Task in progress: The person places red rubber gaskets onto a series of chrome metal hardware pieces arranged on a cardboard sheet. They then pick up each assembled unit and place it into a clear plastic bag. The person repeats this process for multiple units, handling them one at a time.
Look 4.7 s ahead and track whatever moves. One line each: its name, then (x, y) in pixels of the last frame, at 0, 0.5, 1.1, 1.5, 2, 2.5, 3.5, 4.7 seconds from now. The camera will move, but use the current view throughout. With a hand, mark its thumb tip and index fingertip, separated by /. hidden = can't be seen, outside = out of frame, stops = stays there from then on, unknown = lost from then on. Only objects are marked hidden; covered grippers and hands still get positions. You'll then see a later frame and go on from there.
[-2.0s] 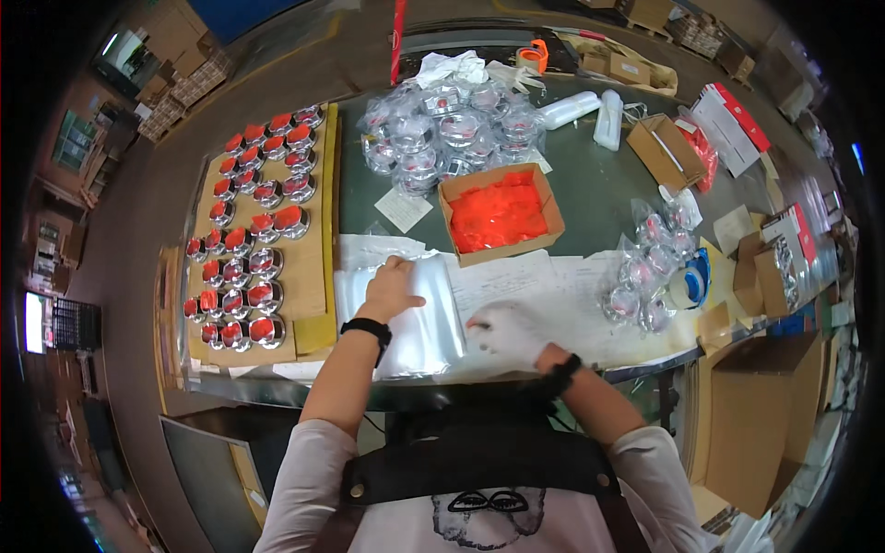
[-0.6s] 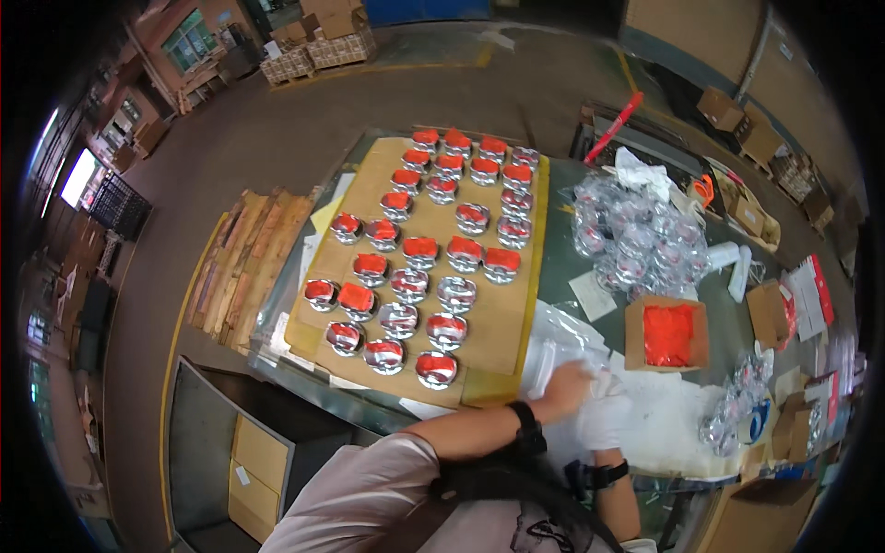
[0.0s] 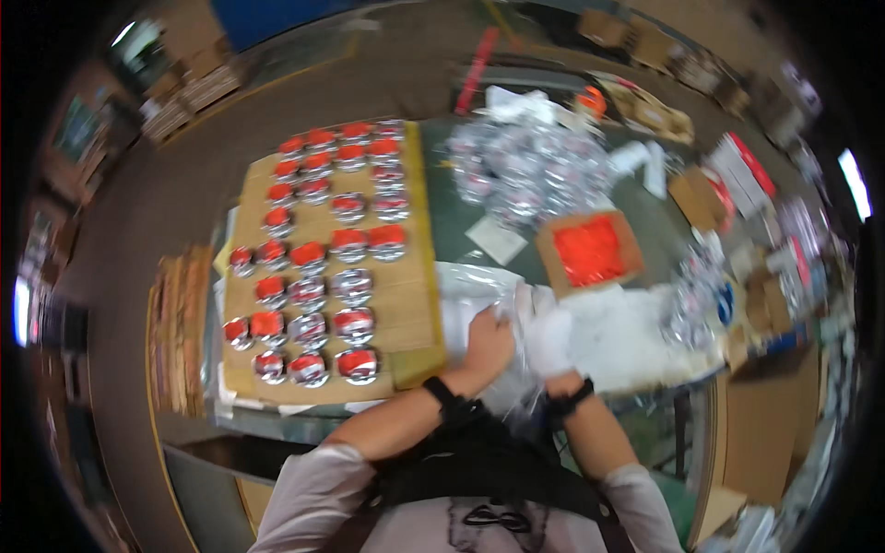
chrome piston: (358, 365) (358, 365) (358, 365) (358, 365) (358, 365) (435, 343) (405, 345) (409, 339)
small red packet: (355, 359) (355, 359) (355, 359) (355, 359) (355, 359) (404, 356) (494, 345) (402, 338)
clear plastic bag: hidden hidden hidden (548, 356) (336, 433) (366, 350) (399, 360) (405, 340)
left hand: (508, 317)/(507, 310) (498, 325)/(507, 327) (538, 280)/(523, 264) (521, 363)/(516, 361) (306, 442)/(307, 433) (406, 371)/(405, 355) (374, 329)/(395, 329) (411, 354)/(406, 348)
right hand: (509, 309)/(517, 305) (477, 340)/(492, 323) (524, 375)/(523, 381) (554, 353)/(554, 350) (402, 372)/(399, 372) (436, 354)/(438, 327) (485, 337)/(487, 321) (425, 329)/(434, 311)

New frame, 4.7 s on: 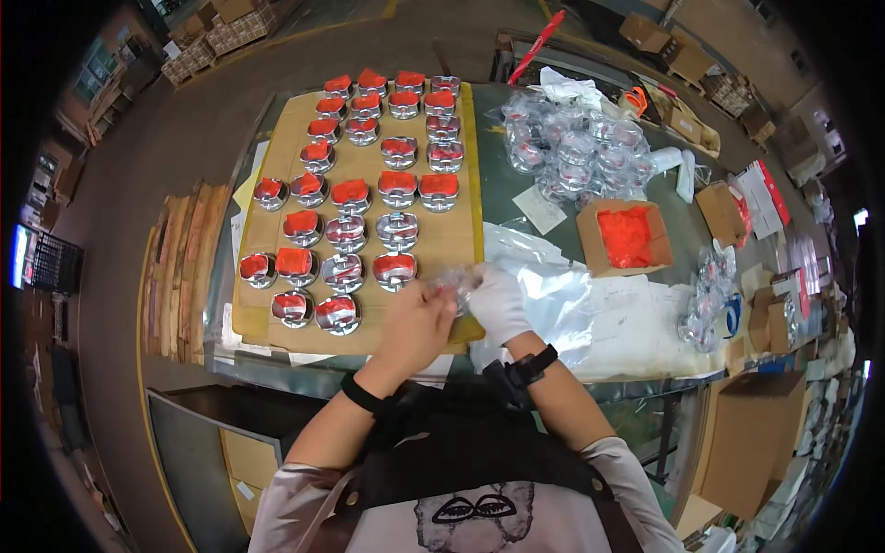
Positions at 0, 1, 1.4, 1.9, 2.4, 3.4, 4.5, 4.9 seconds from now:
chrome piston: (454, 293) (708, 318) (717, 334) hidden hidden hidden hidden hidden
chrome piston: (396, 271) (396, 271) (396, 271) (396, 271) (398, 271) (431, 318) (390, 293) (388, 289)
small red packet: (396, 264) (396, 264) (396, 264) (396, 264) (398, 263) (483, 278) (493, 262) (497, 256)
clear plastic bag: (454, 293) (709, 318) (717, 334) hidden hidden hidden hidden hidden
clear plastic bag: hidden (554, 322) (539, 317) (548, 323) (310, 317) (416, 306) (390, 294) (395, 292)
left hand: (453, 309)/(445, 303) (554, 323)/(543, 316) (548, 314)/(535, 305) (550, 334)/(547, 305) (298, 340)/(290, 331) (410, 307)/(403, 298) (341, 277)/(355, 284) (373, 296)/(370, 277)
right hand: (463, 287)/(472, 270) (693, 318)/(700, 311) (607, 318)/(610, 307) (554, 316)/(570, 285) (400, 285)/(403, 276) (444, 330)/(447, 325) (444, 285)/(439, 270) (489, 267)/(485, 256)

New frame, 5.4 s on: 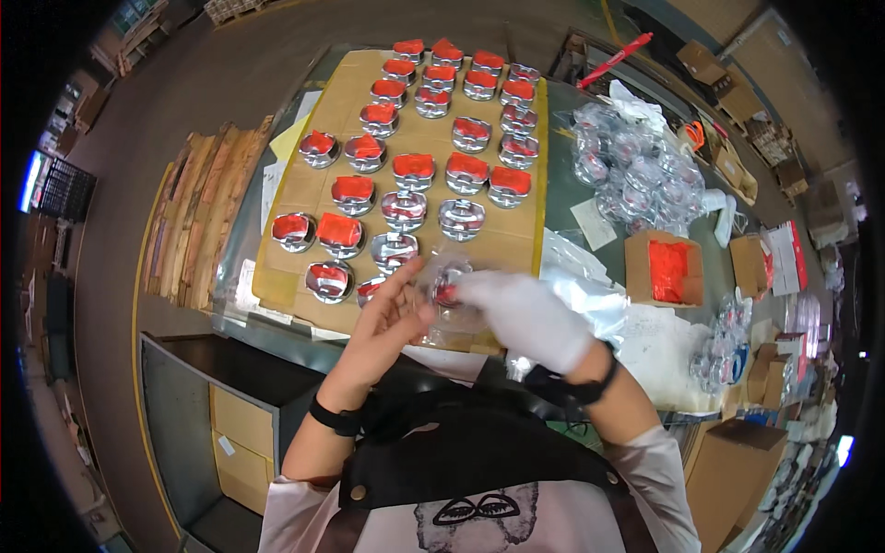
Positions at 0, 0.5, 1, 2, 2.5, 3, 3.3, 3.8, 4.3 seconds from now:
chrome piston: (449, 288) (448, 288) (448, 285) (732, 347) hidden hidden hidden hidden hidden
chrome piston: (373, 293) (373, 293) (373, 293) (373, 293) (373, 293) (381, 294) (438, 294) (437, 307) (447, 297)
clear plastic bag: (445, 293) (447, 291) (449, 291) (733, 347) hidden hidden hidden hidden hidden
clear plastic bag: hidden hidden hidden hidden (603, 336) (293, 390) (317, 282) (421, 284) (446, 297)
left hand: (428, 315)/(421, 263) (437, 321)/(444, 290) (451, 325)/(451, 294) (598, 333)/(584, 315) (593, 332)/(589, 328) (267, 406)/(271, 399) (315, 327)/(310, 314) (438, 318)/(442, 298) (417, 317)/(419, 300)
right hand: (479, 306)/(465, 297) (465, 290)/(464, 285) (472, 290)/(464, 288) (731, 351)/(727, 352) (610, 342)/(604, 338) (390, 313)/(391, 311) (439, 304)/(450, 296) (431, 322)/(441, 313) (447, 302)/(451, 282)

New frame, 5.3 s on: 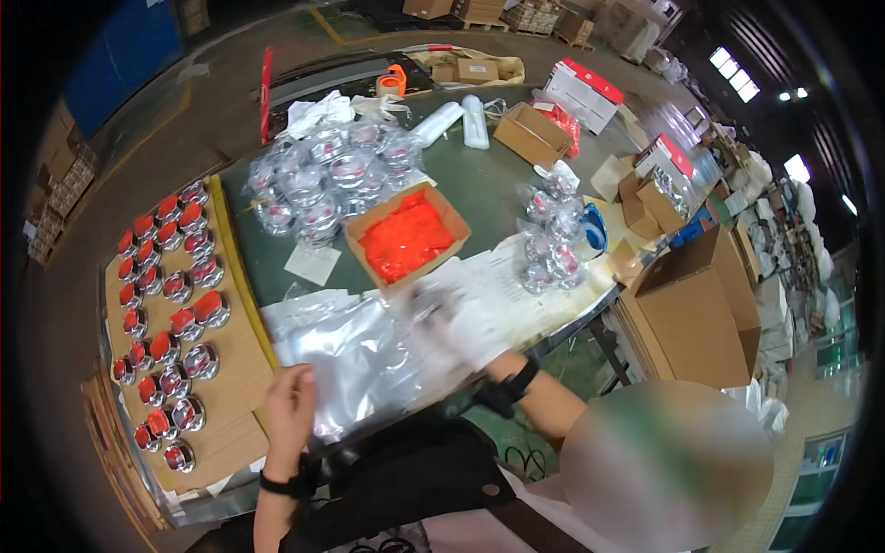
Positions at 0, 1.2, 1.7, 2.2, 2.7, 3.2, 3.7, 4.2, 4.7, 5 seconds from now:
chrome piston: (188, 413) (183, 415) (207, 406) (186, 433) (207, 434) (211, 432) (544, 230) hidden hidden hidden
clear plastic bag: hidden (165, 516) (230, 415) (196, 424) (217, 429) (217, 431) (544, 231) hidden hidden hidden
clear plastic bag: hidden hidden hidden hidden hidden hidden hidden (373, 355) (241, 413) (128, 431)
left hand: (313, 382)/(308, 374) (159, 526)/(158, 517) (233, 409)/(243, 407) (195, 439)/(200, 427) (237, 446)/(230, 440) (206, 449)/(203, 438) (384, 354)/(360, 351) (367, 360)/(361, 357) (225, 424)/(227, 411) (145, 461)/(149, 455)
right hand: (427, 315)/(427, 308) (196, 413)/(200, 407) (228, 414)/(223, 403) (205, 430)/(212, 424) (228, 439)/(215, 430) (232, 431)/(234, 425) (538, 231)/(541, 231) (400, 322)/(409, 315) (226, 383)/(242, 395) (218, 358)/(223, 350)

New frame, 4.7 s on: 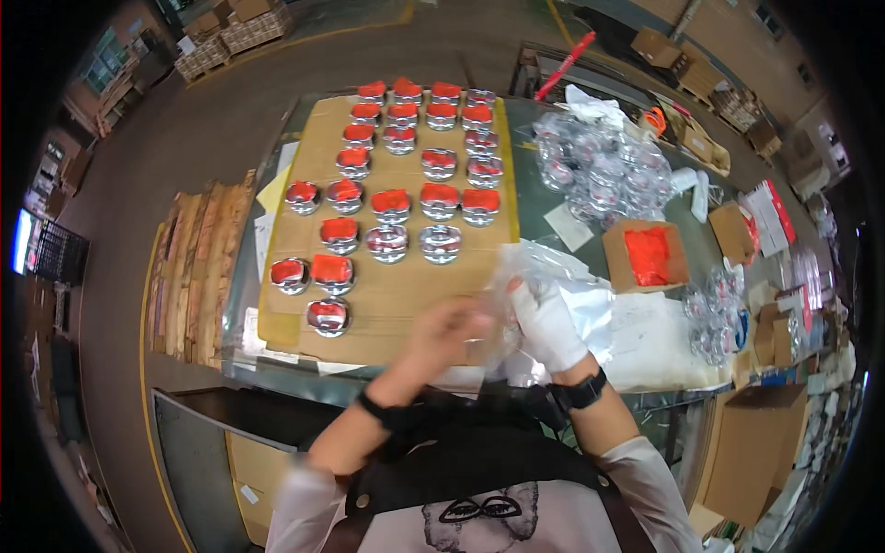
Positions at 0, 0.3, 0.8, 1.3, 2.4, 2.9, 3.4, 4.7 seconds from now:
chrome piston: (441, 243) (448, 239) (438, 309) (417, 302) (670, 342) hidden hidden hidden
chrome piston: (387, 243) (387, 243) (387, 243) (387, 243) (387, 243) (387, 243) (391, 237) (420, 305)
clear plastic bag: (501, 315) (316, 255) (408, 291) (410, 303) (668, 342) hidden hidden hidden
clear plastic bag: hidden hidden hidden hidden (584, 336) (585, 326) (294, 316) (419, 301)
left hand: (475, 316)/(475, 305) (318, 299)/(321, 296) (422, 293)/(428, 290) (367, 290)/(385, 282) (579, 336)/(572, 332) (579, 319)/(575, 311) (266, 358)/(270, 348) (401, 312)/(400, 305)
right hand: (510, 280)/(509, 299) (450, 250)/(461, 247) (449, 328)/(454, 315) (428, 309)/(438, 278) (668, 345)/(669, 346) (599, 327)/(596, 332) (389, 246)/(400, 242) (421, 306)/(425, 289)

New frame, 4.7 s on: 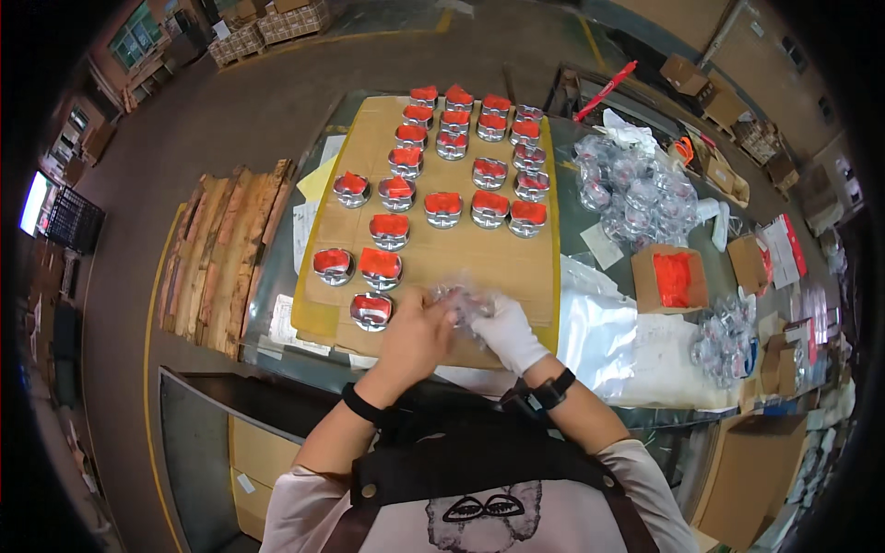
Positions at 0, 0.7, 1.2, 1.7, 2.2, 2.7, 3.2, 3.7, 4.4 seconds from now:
chrome piston: (463, 310) (456, 310) (725, 356) hidden hidden hidden hidden hidden hidden
chrome piston: (371, 311) (371, 311) (371, 311) (371, 311) (360, 310) (451, 307) (442, 301) (446, 305) (652, 336)
clear plastic bag: (460, 306) (453, 310) (723, 356) hidden hidden hidden hidden hidden hidden
clear plastic bag: hidden hidden hidden (606, 330) (235, 370) (414, 310) (443, 297) (446, 304) (647, 337)
left hand: (442, 315)/(440, 308) (455, 323)/(452, 297) (603, 335)/(590, 319) (595, 330)/(587, 314) (208, 416)/(213, 410) (448, 302)/(460, 307) (413, 304)/(429, 306) (444, 325)/(438, 319) (551, 320)/(544, 310)
right hand: (463, 311)/(466, 295) (464, 314)/(464, 307) (711, 348)/(715, 351) (605, 320)/(604, 330) (366, 321)/(368, 322) (457, 328)/(468, 316) (445, 328)/(440, 308) (463, 324)/(450, 311) (649, 344)/(645, 330)

